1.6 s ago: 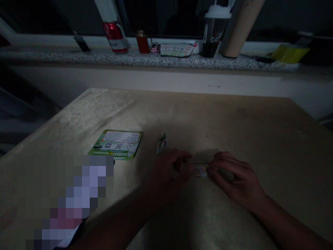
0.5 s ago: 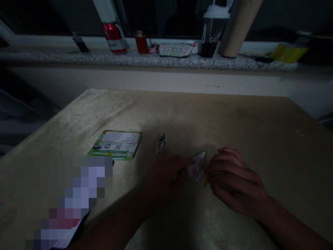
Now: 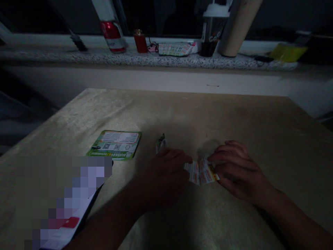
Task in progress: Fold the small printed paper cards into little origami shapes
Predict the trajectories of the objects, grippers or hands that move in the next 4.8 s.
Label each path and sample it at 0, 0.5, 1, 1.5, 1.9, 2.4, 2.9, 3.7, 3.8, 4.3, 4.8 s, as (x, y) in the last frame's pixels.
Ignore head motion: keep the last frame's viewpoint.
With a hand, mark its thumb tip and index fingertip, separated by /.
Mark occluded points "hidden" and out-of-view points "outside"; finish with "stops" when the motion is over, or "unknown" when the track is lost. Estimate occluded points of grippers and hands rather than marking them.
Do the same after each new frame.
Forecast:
white and orange printed paper card: (201, 172) (207, 176) (202, 178) (202, 177) (200, 179) (200, 175) stops
left hand: (186, 178)/(187, 180) (197, 202)/(200, 196) (196, 201)/(204, 195) (195, 200)/(203, 194) (194, 200)/(199, 194) (193, 183)/(195, 183) (192, 179)/(192, 181) (193, 179)/(191, 180) stops
right hand: (216, 172)/(216, 175) (219, 174)/(211, 172) (208, 184)/(207, 182) (211, 188)/(206, 181) (212, 188)/(204, 180) (211, 189)/(203, 181) (211, 187)/(203, 181) (209, 185)/(205, 183) (209, 185)/(205, 183) (209, 186)/(204, 183) (210, 187)/(194, 175)

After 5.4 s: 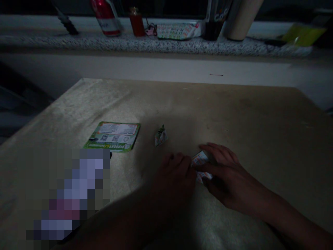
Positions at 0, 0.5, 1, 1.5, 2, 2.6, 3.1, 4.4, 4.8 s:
white and orange printed paper card: (201, 167) (200, 166) (201, 164) (199, 167) (201, 165) (198, 159) (198, 162) (197, 153) (204, 147)
left hand: (193, 174)/(194, 174) (204, 181)/(195, 172) (193, 177)/(192, 177) (179, 174)/(192, 176) (191, 174)/(192, 162) (193, 163)/(193, 159) (199, 169)/(191, 157) (208, 174)/(200, 155) (202, 170)/(193, 153)
right hand: (210, 178)/(193, 167) (211, 177)/(194, 168) (204, 176)/(194, 168) (204, 175)/(195, 164) (203, 175)/(202, 152) (206, 169)/(211, 140) (206, 170)/(207, 165) (210, 162)/(208, 170) (216, 154)/(212, 160)

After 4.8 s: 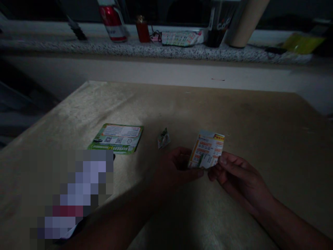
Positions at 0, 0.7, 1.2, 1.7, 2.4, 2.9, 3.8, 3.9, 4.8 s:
white and orange printed paper card: (207, 151) (210, 150) (211, 155) (208, 160) (202, 165) (203, 161) (201, 163) (200, 164) (204, 169)
left hand: (205, 174)/(196, 156) (205, 173)/(194, 155) (204, 177)/(195, 158) (202, 176)/(193, 158) (199, 164)/(196, 163) (200, 168)/(204, 161) (200, 173)/(198, 158) (201, 172)/(197, 156) (201, 178)/(200, 159)
right hand: (219, 158)/(215, 164) (220, 161)/(215, 167) (215, 167)/(215, 177) (219, 165)/(215, 166) (211, 168)/(212, 171) (216, 170)/(211, 172) (214, 172)/(207, 171) (214, 171)/(208, 170) (221, 181)/(214, 178)

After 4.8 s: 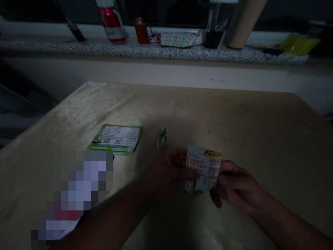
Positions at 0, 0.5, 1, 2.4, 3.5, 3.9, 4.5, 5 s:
white and orange printed paper card: (203, 169) (200, 160) (201, 160) (207, 181) (205, 158) stops
left hand: (199, 178)/(198, 159) (196, 170)/(193, 155) (194, 167)/(188, 158) (198, 185)/(209, 174) (197, 163)/(188, 169) (197, 160)/(186, 168) (196, 161)/(183, 164) (196, 161)/(184, 162)
right hand: (220, 181)/(212, 178) (215, 170)/(210, 169) (211, 169)/(214, 173) (221, 181)/(214, 178) (213, 165)/(215, 171) stops

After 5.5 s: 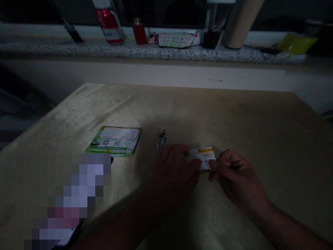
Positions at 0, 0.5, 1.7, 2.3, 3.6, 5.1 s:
white and orange printed paper card: (202, 158) (204, 172) (205, 181) (209, 182) (207, 168) (201, 171)
left hand: (197, 168)/(199, 163) (200, 175)/(199, 180) (201, 182)/(204, 184) (207, 186)/(187, 184) (195, 164)/(193, 173) (196, 171)/(193, 170)
right hand: (212, 162)/(222, 169) (212, 174)/(210, 170) (213, 184)/(205, 182) (216, 184)/(210, 183) (205, 178)/(203, 182) (205, 174)/(207, 179)

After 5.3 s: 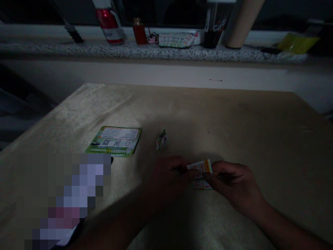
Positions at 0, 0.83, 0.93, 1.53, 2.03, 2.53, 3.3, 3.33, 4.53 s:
white and orange printed paper card: (201, 174) (202, 171) (203, 169) (197, 165) (196, 162) (200, 168) (204, 175) stops
left hand: (198, 172)/(192, 176) (192, 162)/(192, 172) (192, 164)/(192, 172) (190, 168)/(199, 158) (183, 168)/(188, 167) (200, 185)/(199, 187) (200, 192)/(198, 192) (200, 191)/(198, 193) (202, 190)/(202, 190)
right hand: (205, 176)/(209, 182) (207, 172)/(208, 171) (209, 170)/(211, 161) (208, 172)/(205, 172) (218, 165)/(211, 167) (209, 173)/(208, 165) (210, 177)/(208, 175) (210, 178)/(209, 176) (216, 184)/(209, 177)

